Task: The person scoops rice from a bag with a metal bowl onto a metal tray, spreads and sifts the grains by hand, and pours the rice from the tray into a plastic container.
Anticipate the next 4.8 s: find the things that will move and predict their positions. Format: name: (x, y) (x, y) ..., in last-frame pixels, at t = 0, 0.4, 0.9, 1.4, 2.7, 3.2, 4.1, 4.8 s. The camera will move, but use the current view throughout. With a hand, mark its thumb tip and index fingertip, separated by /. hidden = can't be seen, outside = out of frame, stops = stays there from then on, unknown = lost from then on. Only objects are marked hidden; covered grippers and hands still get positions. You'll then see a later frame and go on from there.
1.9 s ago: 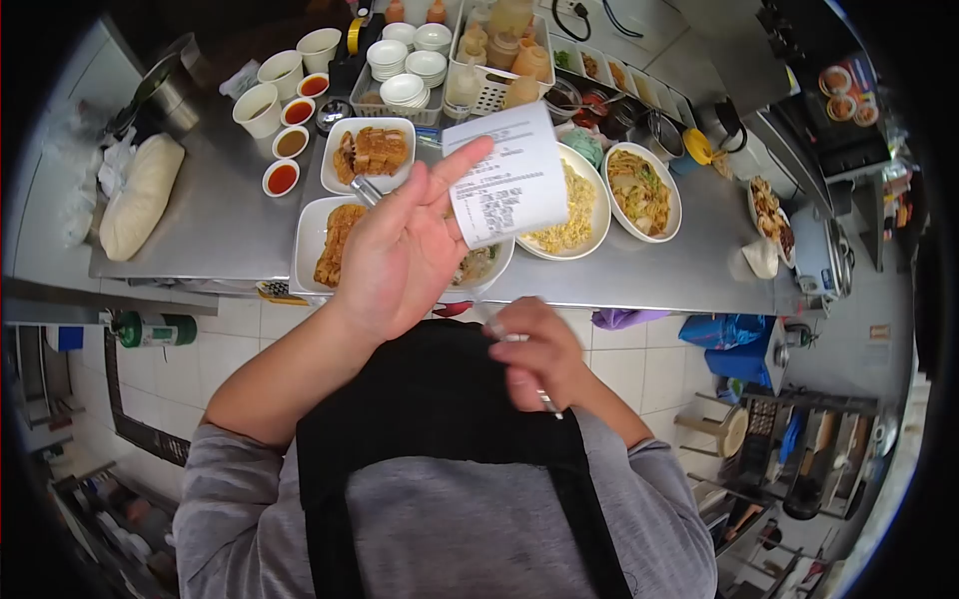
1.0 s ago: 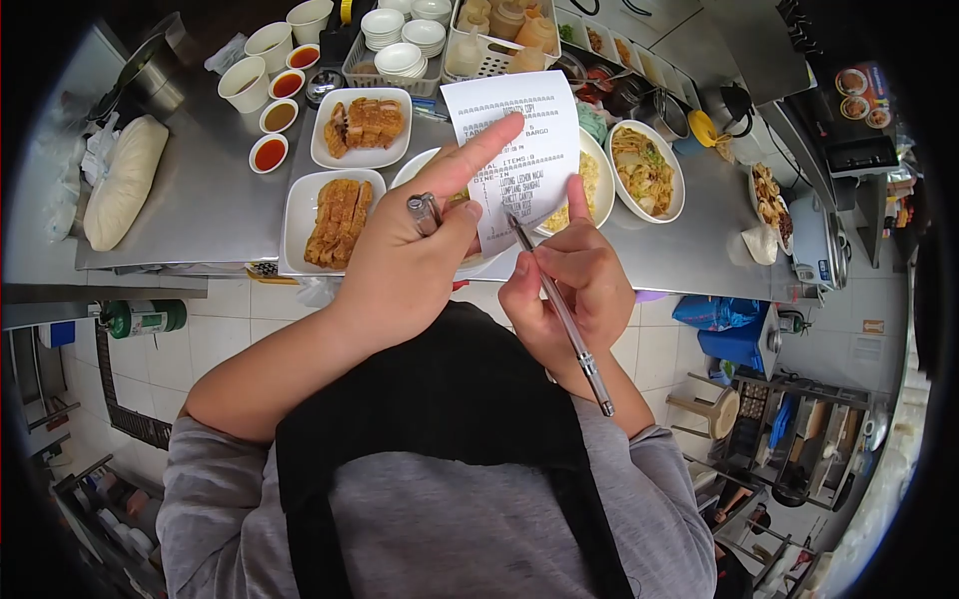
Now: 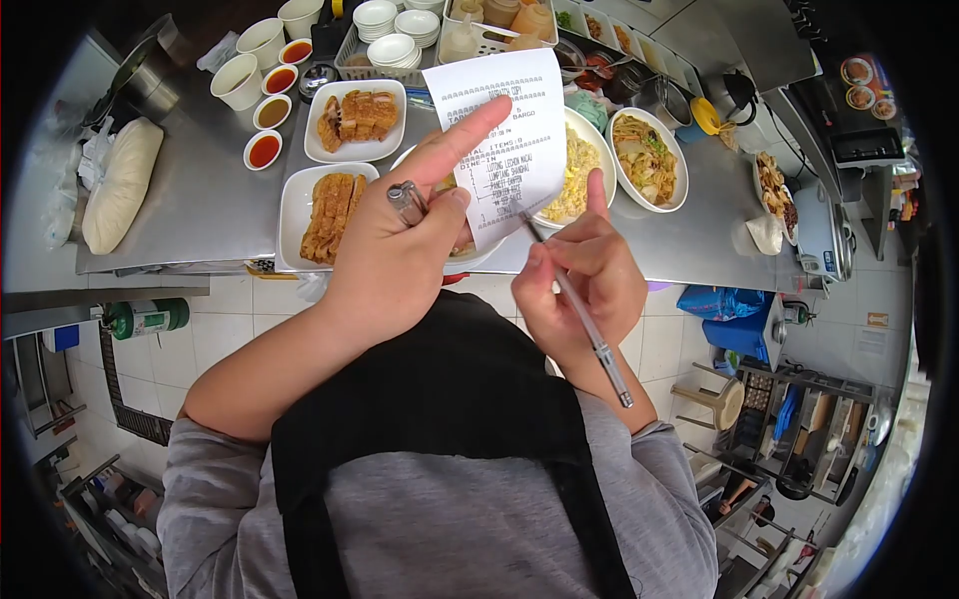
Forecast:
white printed order receipt: (502, 138) (508, 150) (509, 158) (514, 160) (539, 167) (551, 180) (554, 150) hidden
clear ballpoint pen: (580, 311) (576, 310) (572, 308) (552, 314) (490, 294) (481, 287) (467, 254) (550, 299)
clear pen cap: (406, 202) (404, 203) (412, 215) (424, 224) hidden (406, 179) hidden hidden
left hand: (463, 195)/(500, 110) (463, 198)/(497, 117) (471, 215)/(510, 115) (475, 223)/(514, 120) unknown
right hand: (526, 244)/(553, 255) (526, 257)/(558, 264) (526, 248)/(554, 256) (503, 252)/(531, 261) (459, 291)/(465, 265) (454, 293)/(456, 258) (435, 262)/(451, 257) (526, 311)/(541, 313)

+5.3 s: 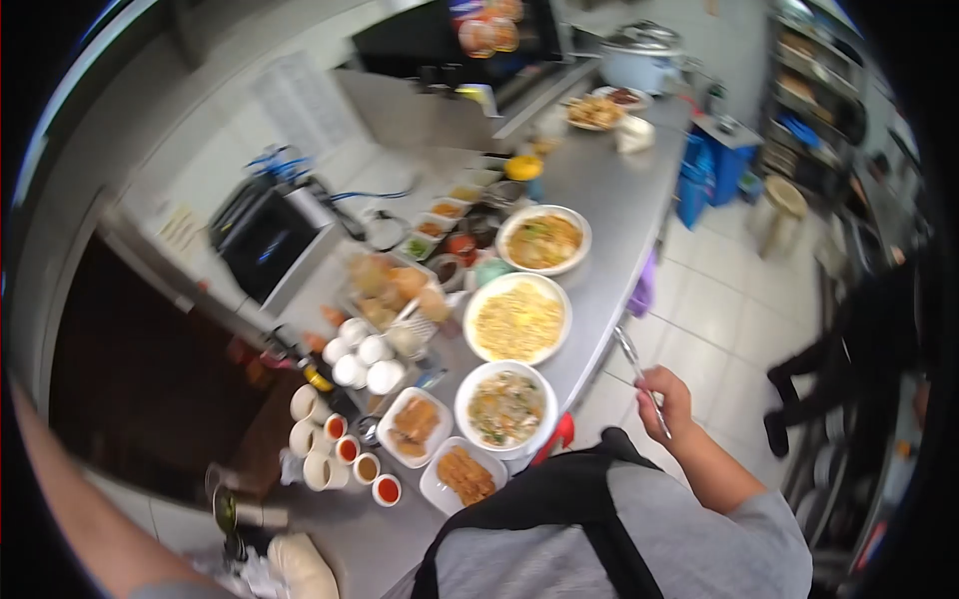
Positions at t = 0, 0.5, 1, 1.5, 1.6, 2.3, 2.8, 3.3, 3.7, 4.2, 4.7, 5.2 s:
clear ballpoint pen: (643, 383) (608, 419) (571, 453) (429, 379) (437, 370) hidden hidden hidden hidden hidden hidden hidden

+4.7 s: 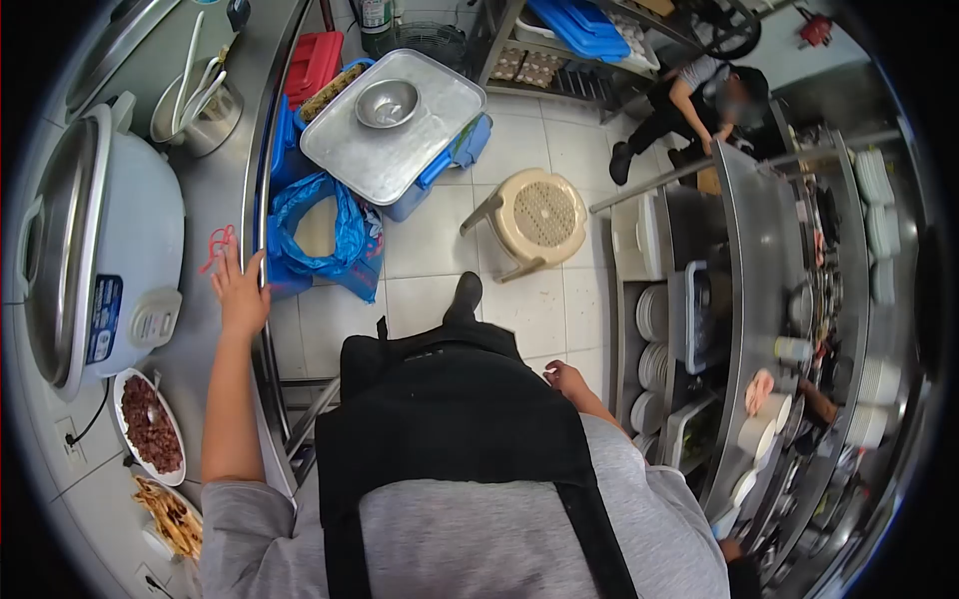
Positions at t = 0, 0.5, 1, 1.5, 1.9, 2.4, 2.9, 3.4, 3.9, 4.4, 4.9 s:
round metal bowl: (387, 103) (387, 103) (387, 103) (387, 103) (387, 103) (377, 112) (358, 141) (307, 240) (310, 234) (341, 235) (322, 238)
left hand: (256, 289)/(259, 254) (246, 276)/(255, 247) (251, 268)/(259, 248) (247, 264)/(253, 242) (245, 267)/(251, 244) (246, 285)/(235, 243) (317, 217)/(289, 208) (314, 259)/(291, 259) (320, 239)/(303, 242) (352, 244)/(347, 251) (332, 253)/(331, 255)
right hand: (544, 375)/(548, 369) (544, 215)/(548, 213) (636, 245)/(639, 250) (641, 240)/(650, 248) (511, 92)/(515, 93) (389, 90)/(390, 85) (385, 131)/(374, 126) (370, 134)/(355, 120) stops

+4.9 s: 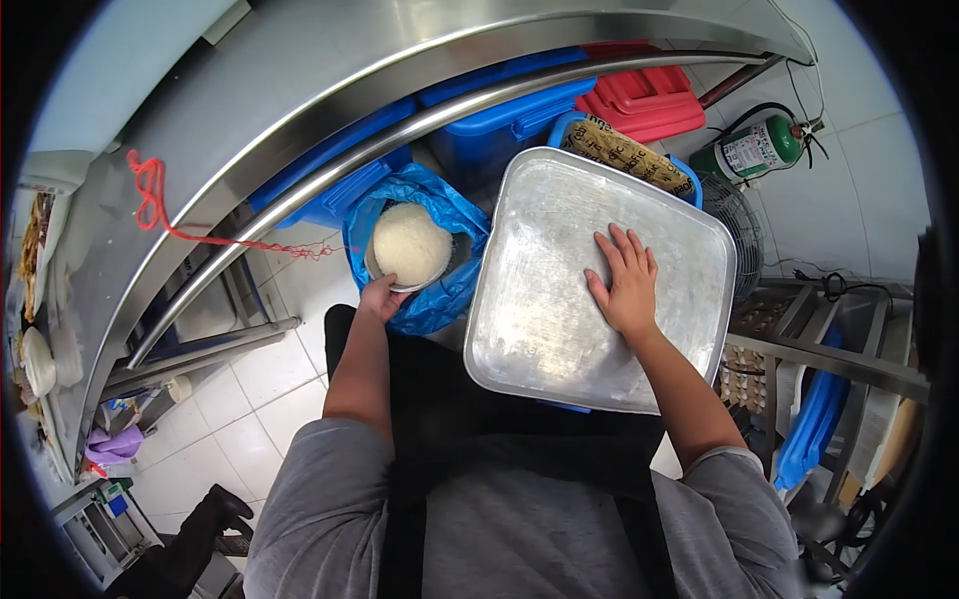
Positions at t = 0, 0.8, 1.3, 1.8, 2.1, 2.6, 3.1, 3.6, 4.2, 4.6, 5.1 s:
round metal bowl: (411, 247) (398, 254) (397, 267) (430, 306) (551, 349) (658, 348) (657, 321) (641, 310) (655, 307) (663, 317) (683, 321)
left hand: (395, 272)/(396, 267) (380, 281)/(377, 269) (377, 298)/(374, 281) (387, 353)/(396, 326) (482, 358)/(484, 322) (546, 333)/(519, 254) (76, 176)/(65, 165) (92, 167)/(100, 144) (141, 174)/(159, 187) (138, 165)/(154, 173) (134, 161)/(149, 180)

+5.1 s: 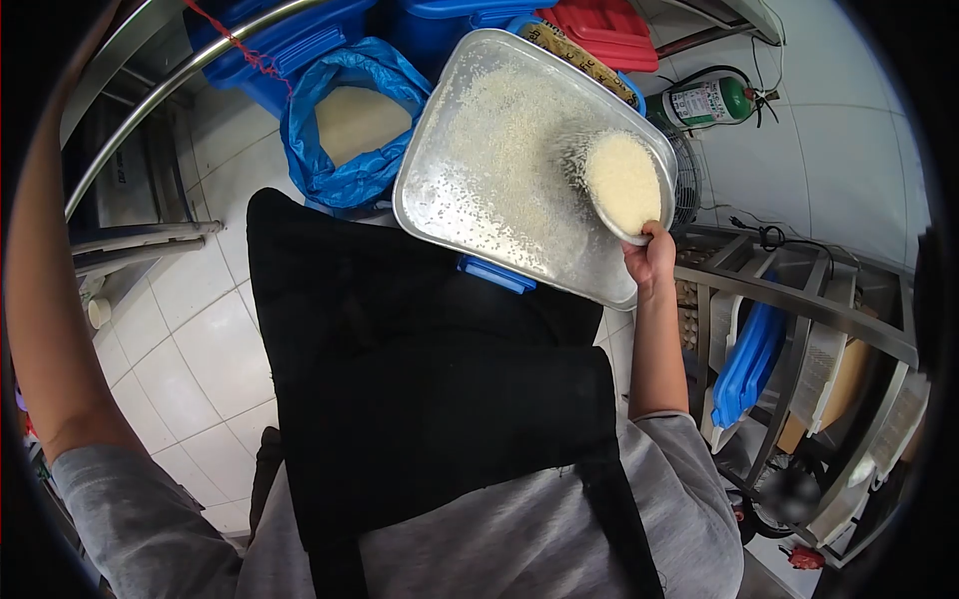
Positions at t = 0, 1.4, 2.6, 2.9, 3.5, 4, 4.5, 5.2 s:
round metal bowl: (626, 186) (584, 145) (611, 155) (636, 166) (647, 181) (650, 182) (641, 173) (646, 169)
right hand: (638, 221)/(629, 207) (605, 181)/(598, 171) (624, 194)/(620, 181) (636, 204)/(636, 189) (654, 220)/(652, 205) (657, 221)/(654, 208) (644, 210)/(644, 196) (638, 204)/(637, 192)

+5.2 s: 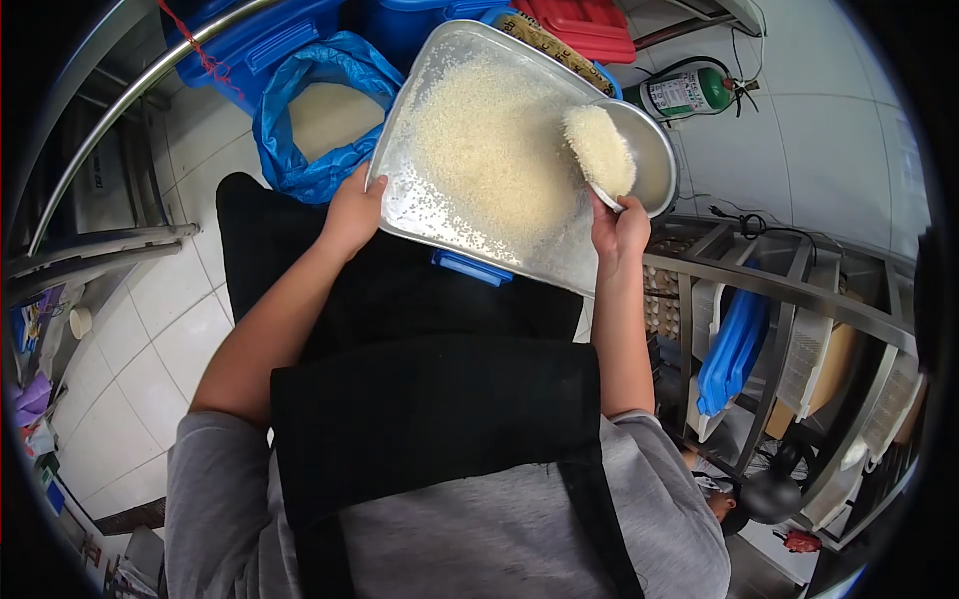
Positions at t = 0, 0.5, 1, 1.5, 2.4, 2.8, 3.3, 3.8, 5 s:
round metal bowl: (623, 157) (599, 153) (595, 152) (547, 154) (520, 159) (542, 163) (580, 137) (586, 134) (589, 136)
left hand: (387, 178)/(380, 163) (405, 183)/(409, 135) (470, 227)/(491, 188) (519, 160)/(495, 138) (480, 169)/(471, 135) (496, 180)/(486, 144) (424, 220)/(441, 199) stops
right hand: (616, 192)/(614, 180) (604, 189)/(607, 176) (621, 180)/(618, 168) (595, 171)/(581, 167) (535, 174)/(549, 157) (576, 198)/(572, 177) (604, 178)/(603, 156) (618, 173)/(620, 152) (625, 176)/(631, 152)

